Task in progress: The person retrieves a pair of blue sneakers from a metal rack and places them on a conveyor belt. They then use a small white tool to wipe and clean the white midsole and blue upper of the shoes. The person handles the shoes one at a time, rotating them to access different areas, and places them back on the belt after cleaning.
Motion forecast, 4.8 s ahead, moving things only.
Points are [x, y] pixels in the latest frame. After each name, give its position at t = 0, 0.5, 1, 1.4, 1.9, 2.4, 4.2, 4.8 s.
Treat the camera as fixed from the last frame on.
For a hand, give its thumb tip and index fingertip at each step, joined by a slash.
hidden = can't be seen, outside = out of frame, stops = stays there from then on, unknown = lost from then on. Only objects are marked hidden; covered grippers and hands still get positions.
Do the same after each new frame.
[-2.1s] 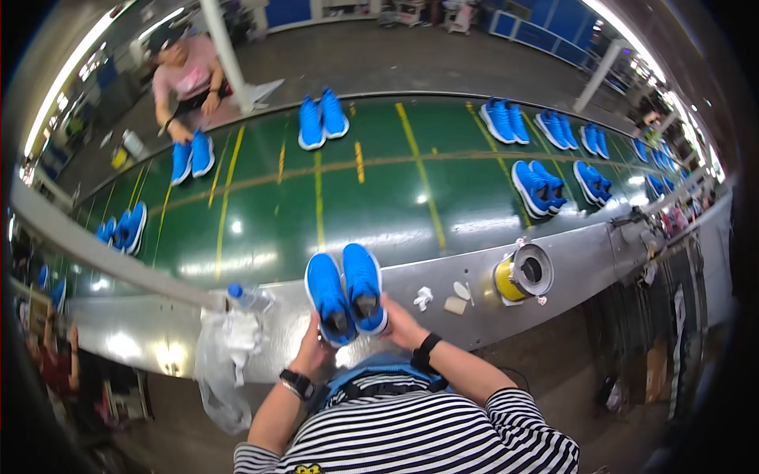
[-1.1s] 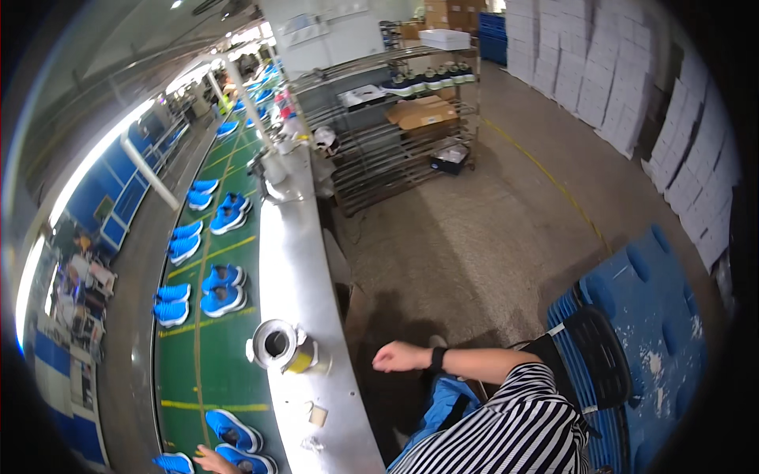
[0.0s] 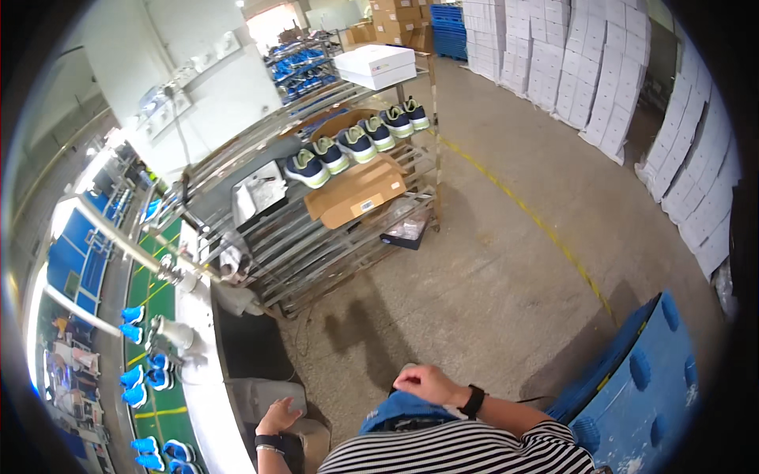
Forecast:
blue sneaker with white sole: hidden hidden hidden hidden hidden hidden [276, 59] [286, 29]
blue sneaker with white sole: hidden hidden hidden hidden hidden hidden [274, 63] [283, 24]
left hand: [300, 412]/[291, 399] [428, 204]/[428, 196] [443, 251]/[439, 255] [449, 178]/[447, 184] [438, 142]/[439, 147] [364, 84]/[363, 87] [317, 42]/[317, 43] [327, 37]/[324, 38]
right hand: [398, 387]/[396, 384] [559, 172]/[555, 181] [491, 19]/[485, 26] [471, 15]/[468, 10] [429, 9]/[428, 9] [397, 23]/[399, 24] [269, 59]/[267, 61] [286, 27]/[284, 25]

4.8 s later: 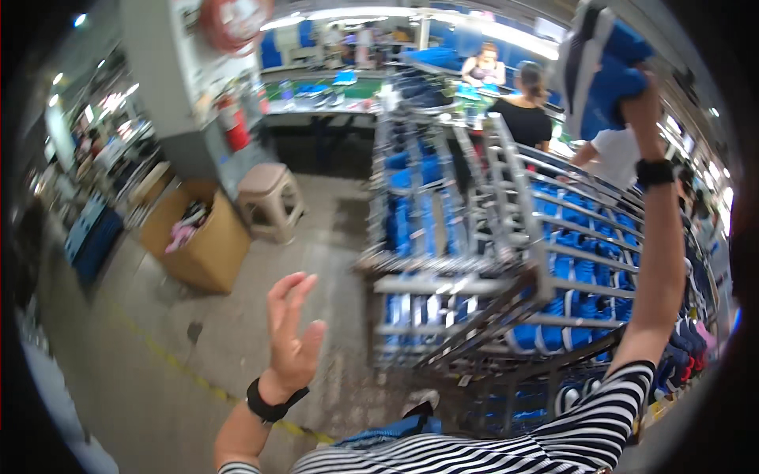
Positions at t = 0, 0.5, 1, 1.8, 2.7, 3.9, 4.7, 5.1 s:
blue sneaker with white sole: [617, 89] [143, 348] [104, 337] [85, 271] [100, 191] [140, 121] [147, 126] [147, 126]
blue sneaker with white sole: [607, 41] [136, 312] [97, 324] [84, 265] [101, 187] [136, 125] [144, 126] [144, 126]
left hand: [321, 323]/[312, 281] [132, 402]/[129, 390] [103, 408]/[104, 407] [75, 316]/[76, 318] [87, 210]/[88, 210] [126, 133]/[127, 132] [141, 130]/[143, 129] [144, 129]/[145, 129]
right hand: [624, 85]/[623, 64] [143, 333]/[129, 322] [103, 325]/[98, 322] [85, 266]/[84, 266] [102, 188]/[101, 188] [137, 125]/[136, 125] [145, 129]/[146, 129] [144, 131]/[146, 129]

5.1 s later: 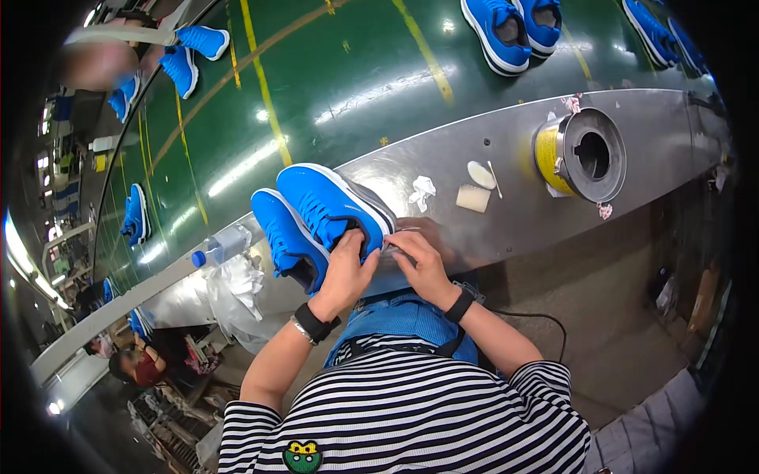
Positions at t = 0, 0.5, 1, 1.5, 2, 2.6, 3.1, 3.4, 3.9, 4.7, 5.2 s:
small white cloth: [422, 192] [422, 192] [422, 192] [422, 192] [417, 192] [588, 198] [580, 157] [602, 160] [402, 221] stops
left hand: [376, 253]/[367, 239] [376, 249]/[365, 238] [372, 247]/[360, 236] [371, 249]/[359, 239] [375, 249]/[363, 240] [373, 246]/[361, 236] [371, 243]/[359, 229] [381, 224]/[368, 224] [373, 213]/[362, 221] [379, 218]/[373, 219] [379, 219]/[374, 218]
right hand: [397, 254]/[390, 237] [392, 240]/[389, 238] [593, 225]/[595, 227] [588, 216]/[596, 217] [424, 193]/[425, 183] [592, 192]/[590, 178] [583, 159]/[582, 161] [603, 154]/[602, 149] [402, 215]/[404, 209] [390, 212]/[391, 208] [392, 214]/[392, 210]

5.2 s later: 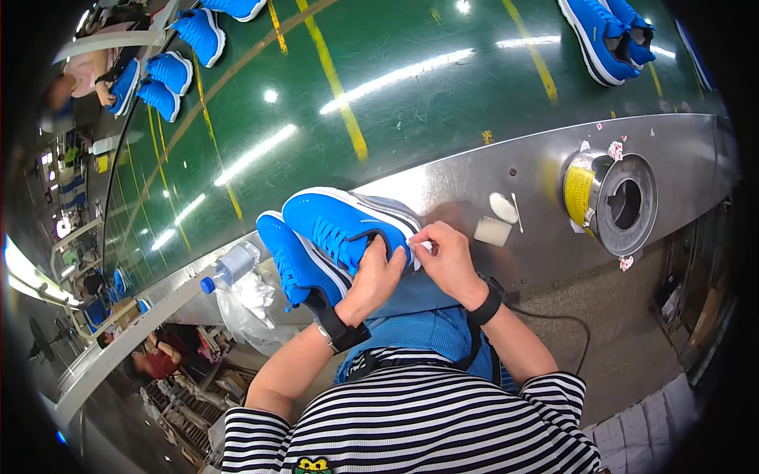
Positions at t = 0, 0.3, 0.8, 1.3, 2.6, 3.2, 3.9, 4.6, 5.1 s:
blue sneaker with white sole: [346, 228] [347, 228] [347, 226] [346, 227] [334, 248] [333, 250] [332, 250] [345, 251] [427, 14]
blue sneaker with white sole: [299, 262] [299, 262] [299, 262] [299, 262] [299, 262] [299, 262] [299, 262] [294, 254] [332, 20]
small white cloth: [420, 251] [420, 242] [414, 244] [416, 250] [394, 236] [394, 246] [392, 238] [472, 301] [526, 306]
left hand: [401, 248]/[395, 244] [401, 248]/[395, 248] [402, 247]/[395, 247] [402, 247]/[394, 246] [399, 273]/[393, 264] [402, 276]/[394, 272] [404, 275]/[396, 270] [374, 301]/[351, 276] [431, 96]/[408, 68]
right hand: [415, 242]/[415, 238] [413, 235]/[414, 233] [415, 238]/[410, 233] [416, 242]/[411, 239] [387, 238]/[388, 235] [393, 245]/[395, 243] [391, 238]/[396, 236] [468, 288]/[468, 283] [519, 288]/[521, 284]

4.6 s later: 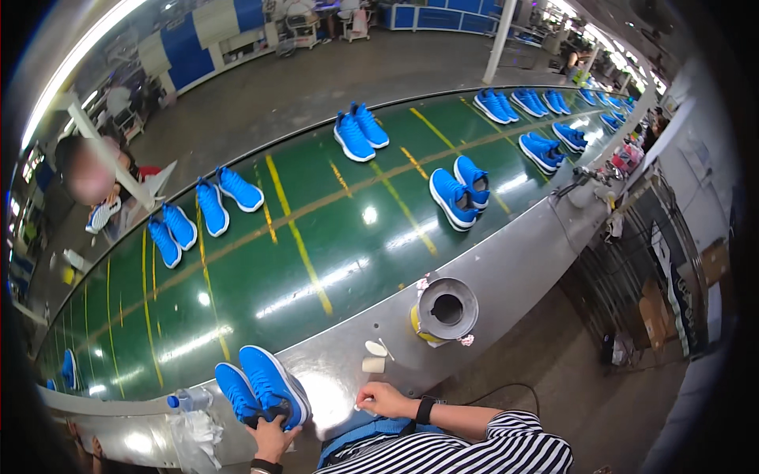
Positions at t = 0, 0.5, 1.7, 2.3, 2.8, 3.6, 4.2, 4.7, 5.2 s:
blue sneaker with white sole: [273, 385] [304, 251] [337, 237] stops
blue sneaker with white sole: [238, 395] [264, 253] [308, 246] stops
blue sneaker with white sole: [66, 371] [66, 371] [66, 371] [66, 371] [66, 371] [66, 371] [73, 356] [82, 390] [112, 461]
blue sneaker with white sole: [71, 372] [71, 372] [71, 372] [71, 372] [71, 372] [71, 372] [84, 359] [71, 374] [134, 471]
small white cloth: [361, 405] [398, 398] [338, 371] [353, 365] stops
left hand: [299, 432]/[280, 417] [312, 294]/[300, 280] [310, 421]/[306, 410] [295, 463]/[290, 454] outside [119, 432]/[117, 423] [87, 382]/[83, 373] [81, 389]/[76, 373] outside/[127, 465]
right hand: [360, 404]/[360, 402] [396, 394]/[397, 392] [343, 372]/[338, 366] [299, 391]/[302, 392] [135, 434]/[142, 422] [125, 385]/[131, 374] [131, 407]/[157, 409] [128, 386]/[138, 389] [127, 452]/[121, 443]

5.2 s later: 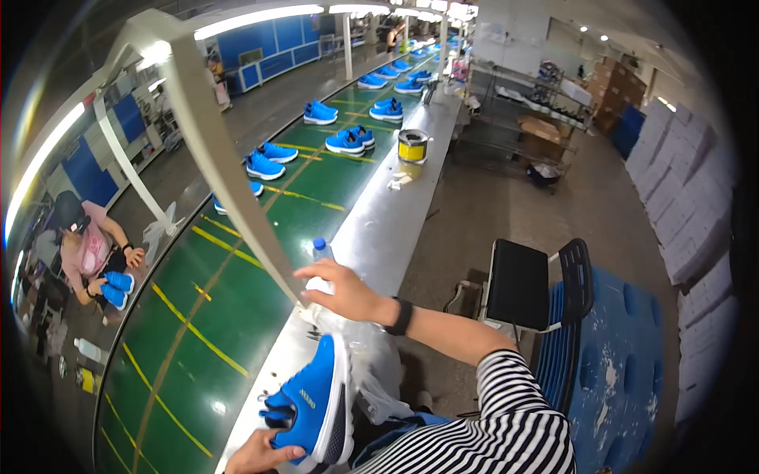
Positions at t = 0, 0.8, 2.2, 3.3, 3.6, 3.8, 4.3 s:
blue sneaker with white sole: [280, 409] [421, 250] [366, 226] [358, 228] [354, 231] [353, 232] [351, 220]
blue sneaker with white sole: [318, 399] [440, 245] [384, 205] [373, 208] [370, 207] [371, 208] [364, 202]
left hand: [304, 452]/[297, 443] [436, 303]/[423, 295] [384, 255]/[378, 254] [376, 254]/[369, 254] [373, 258]/[365, 257] [368, 260]/[363, 260] [378, 253]/[345, 252]
right hand: [310, 294]/[301, 275] [628, 236]/[626, 230] [406, 212]/[397, 215] [396, 210]/[390, 216] [392, 209]/[382, 214] [391, 208]/[385, 213] [391, 211]/[374, 197]

